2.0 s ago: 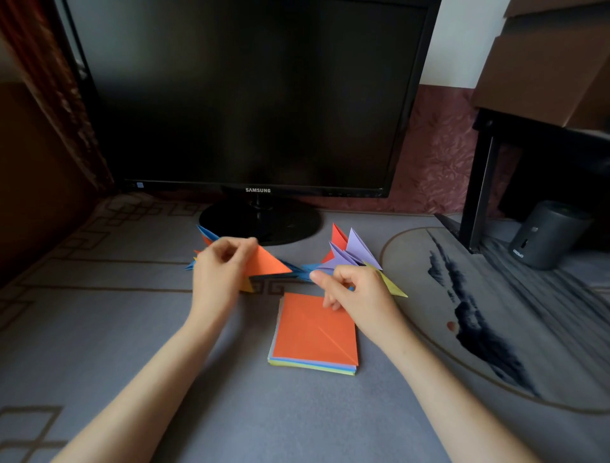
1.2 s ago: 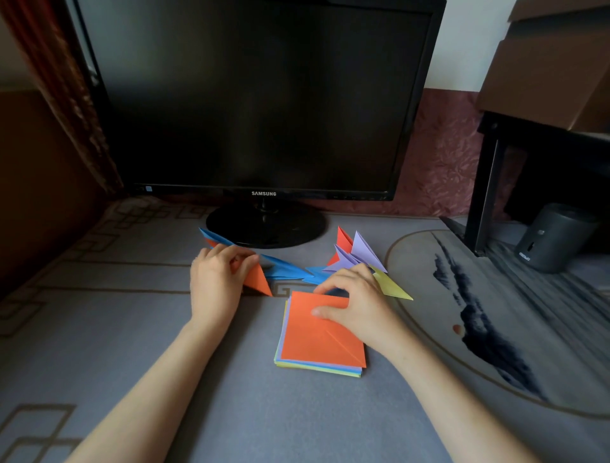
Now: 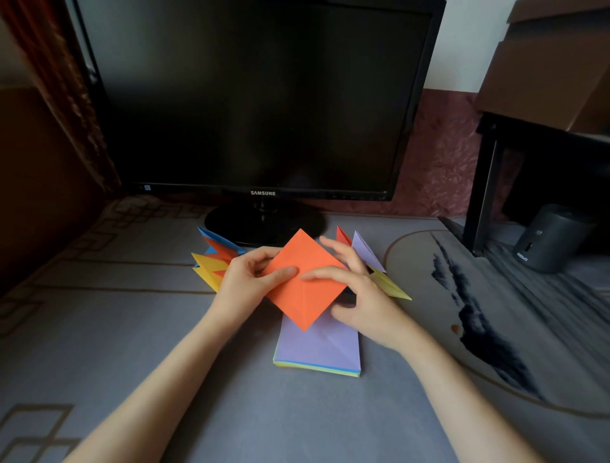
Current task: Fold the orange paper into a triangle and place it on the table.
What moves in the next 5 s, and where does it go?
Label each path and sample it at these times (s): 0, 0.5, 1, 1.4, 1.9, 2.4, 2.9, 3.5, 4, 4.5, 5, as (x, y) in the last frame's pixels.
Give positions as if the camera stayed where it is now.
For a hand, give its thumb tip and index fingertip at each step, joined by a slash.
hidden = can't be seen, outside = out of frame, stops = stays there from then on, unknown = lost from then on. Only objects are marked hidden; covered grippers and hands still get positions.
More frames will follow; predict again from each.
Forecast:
orange paper sheet: (304, 279) (319, 273) (318, 276) (301, 297) (304, 281) (310, 265) (309, 263) (334, 254) (313, 276) (323, 265) (320, 292)
left hand: (295, 270)/(295, 254) (295, 248)/(317, 264) (314, 286)/(314, 266) (313, 269)/(312, 273) (301, 257)/(304, 261) (319, 285)/(307, 256) (316, 283)/(303, 250) (293, 273)/(305, 253) (302, 271)/(306, 263) (309, 270)/(320, 274) (306, 271)/(307, 263)
right hand: (334, 307)/(300, 283) (326, 272)/(328, 273) (331, 269)/(333, 258) (316, 284)/(318, 273) (310, 284)/(313, 287) (316, 283)/(317, 288) (354, 245)/(342, 258) (343, 261)/(341, 259) (337, 271)/(329, 258) (334, 262)/(328, 264) (323, 275)/(320, 263)

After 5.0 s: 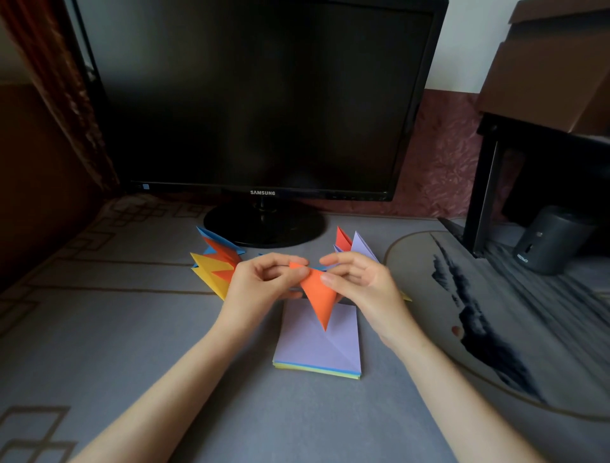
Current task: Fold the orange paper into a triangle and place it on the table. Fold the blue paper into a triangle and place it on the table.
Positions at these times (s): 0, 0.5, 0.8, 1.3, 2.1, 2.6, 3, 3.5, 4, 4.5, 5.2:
orange paper sheet: (320, 293) (324, 283) (326, 287) (327, 285) (314, 300) (295, 280) (295, 279) (297, 281) (330, 281) (335, 274) (328, 268)
lavender paper sheet: (318, 337) (318, 337) (318, 337) (318, 337) (318, 337) (318, 337) (318, 337) (318, 337) (318, 337) (317, 329) (308, 323)
left hand: (306, 272)/(308, 264) (304, 266)/(304, 265) (306, 269)/(305, 270) (313, 274)/(311, 273) (318, 274)/(319, 274) (290, 253)/(293, 264) (287, 250)/(288, 263) (293, 254)/(294, 265) (315, 302)/(302, 283) (314, 315)/(306, 292) (311, 296)/(305, 281)
right hand: (323, 276)/(321, 264) (325, 272)/(323, 270) (321, 274)/(321, 275) (331, 268)/(326, 268) (318, 283)/(313, 282) (314, 283)/(311, 293) (318, 283)/(317, 298) (317, 286)/(319, 278) (351, 286)/(349, 289) (352, 267)/(350, 274) (320, 297)/(324, 295)

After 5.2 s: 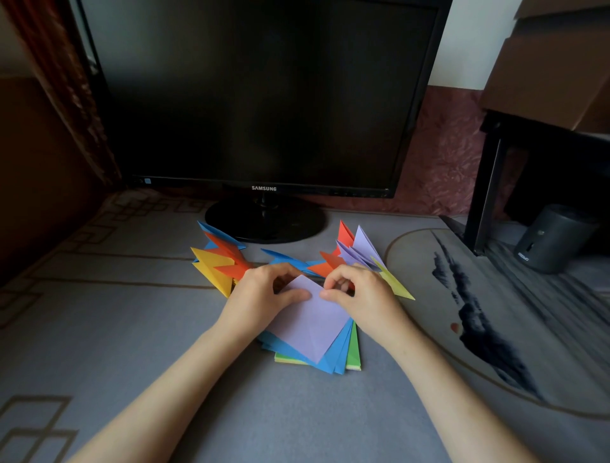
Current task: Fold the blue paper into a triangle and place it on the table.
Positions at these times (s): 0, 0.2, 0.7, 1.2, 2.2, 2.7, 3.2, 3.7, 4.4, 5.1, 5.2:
lavender paper sheet: (308, 318) (311, 306) (299, 281) (304, 269) (314, 269) (310, 266) (317, 261) (303, 283) (322, 268) (323, 254) (325, 256)
left hand: (311, 291)/(305, 277) (309, 284)/(300, 267) (293, 262)/(289, 268) (289, 251)/(299, 268) (315, 270)/(312, 281) (319, 284)/(314, 270) (305, 282)/(321, 255) (303, 267)/(305, 265) (306, 267)/(308, 264) (310, 274)/(319, 269) (316, 281)/(324, 278)
right hand: (320, 292)/(324, 291) (325, 281)/(330, 281) (309, 302)/(306, 267) (312, 282)/(318, 284) (322, 270)/(328, 259) (320, 281)/(326, 255) (343, 264)/(343, 247) (333, 275)/(328, 265) (333, 267)/(347, 244) (336, 258)/(336, 259) (340, 256)/(341, 253)

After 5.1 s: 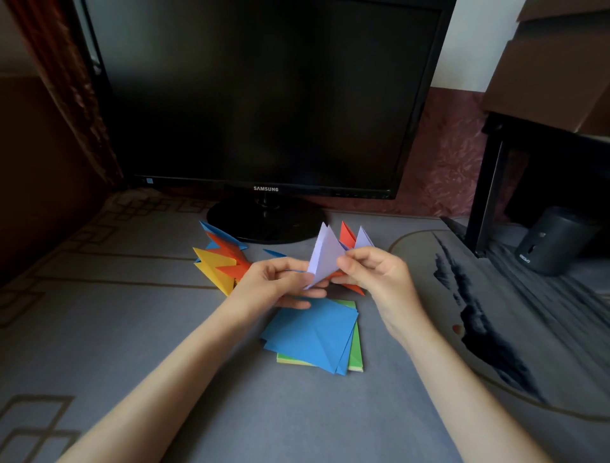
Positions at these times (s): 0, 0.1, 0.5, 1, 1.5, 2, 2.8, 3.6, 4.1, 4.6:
lavender paper sheet: (326, 255) (328, 257) (323, 281) (328, 278) (327, 280) (314, 294) (307, 281) (276, 267) (281, 274) (285, 270)
blue paper sheet: (311, 330) (311, 330) (311, 330) (311, 330) (311, 330) (311, 330) (311, 330) (310, 325) (312, 313) (312, 311)
left hand: (312, 275)/(321, 269) (318, 282)/(326, 279) (304, 257)/(307, 246) (308, 262)/(308, 259) (308, 270)/(311, 273) (316, 265)/(317, 269) (298, 253)/(299, 259) (275, 261)/(265, 247) (284, 253)/(272, 252) (273, 269)/(278, 262)
right hand: (339, 259)/(338, 260) (343, 256)/(343, 254) (331, 271)/(329, 264) (332, 266)/(330, 266) (331, 269)/(326, 270) (315, 278)/(310, 281) (315, 277)/(337, 305) (310, 315)/(317, 294) (322, 289)/(329, 286) (324, 287)/(329, 284)

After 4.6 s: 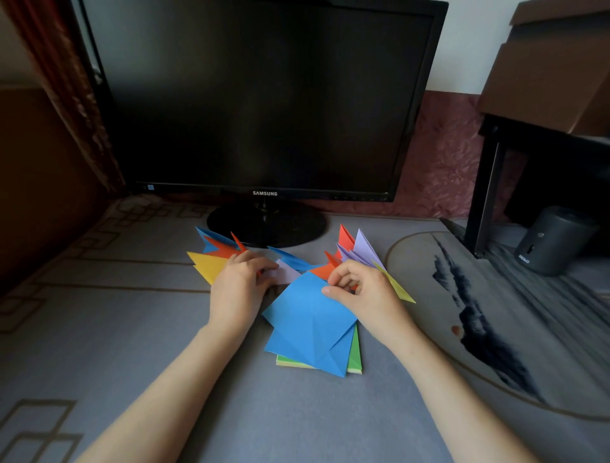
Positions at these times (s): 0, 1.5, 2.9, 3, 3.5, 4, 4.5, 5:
blue paper sheet: (311, 313) (315, 265) (317, 270) (319, 268) (314, 262) (299, 298) (295, 278) (323, 252)
left hand: (273, 273)/(277, 266) (295, 249)/(311, 254) (308, 291)/(315, 271) (305, 290)/(316, 262) (305, 282)/(315, 255) (307, 269)/(309, 267) (284, 258)/(288, 257) (303, 268)/(308, 268)
right hand: (322, 290)/(327, 287) (326, 274)/(328, 278) (326, 285)/(329, 270) (328, 281)/(331, 264) (352, 251)/(338, 247) (331, 269)/(319, 262) (313, 300)/(299, 280) (335, 261)/(336, 256)

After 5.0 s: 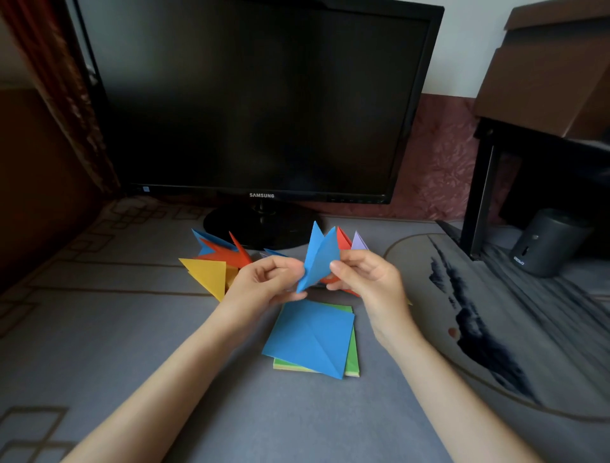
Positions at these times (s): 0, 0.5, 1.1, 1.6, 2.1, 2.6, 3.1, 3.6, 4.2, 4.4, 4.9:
blue paper sheet: (320, 255) (316, 282) (322, 288) (319, 295) (308, 304) (299, 288) (265, 287) (263, 288) (261, 281) (261, 281) hidden
blue paper sheet: (311, 337) (311, 337) (311, 337) (311, 337) (311, 337) (311, 337) (308, 335) (312, 331) (318, 291) (318, 293) (304, 280)
left hand: (301, 271)/(306, 271) (302, 263)/(305, 251) (305, 273)/(307, 271) (310, 276)/(310, 281) (314, 277)/(313, 279) (297, 262)/(295, 271) (265, 262)/(260, 265) (258, 267)/(254, 262) (304, 261)/(304, 250) (313, 284)/(310, 266) (296, 273)/(295, 259)
right hand: (333, 264)/(333, 258) (327, 273)/(324, 263) (320, 280)/(318, 273) (320, 272)/(314, 274) (307, 290)/(308, 300) (305, 286)/(321, 309) (302, 324)/(311, 296) (311, 311)/(320, 298) (332, 266)/(331, 268) (331, 264)/(330, 259) (320, 307)/(298, 292)

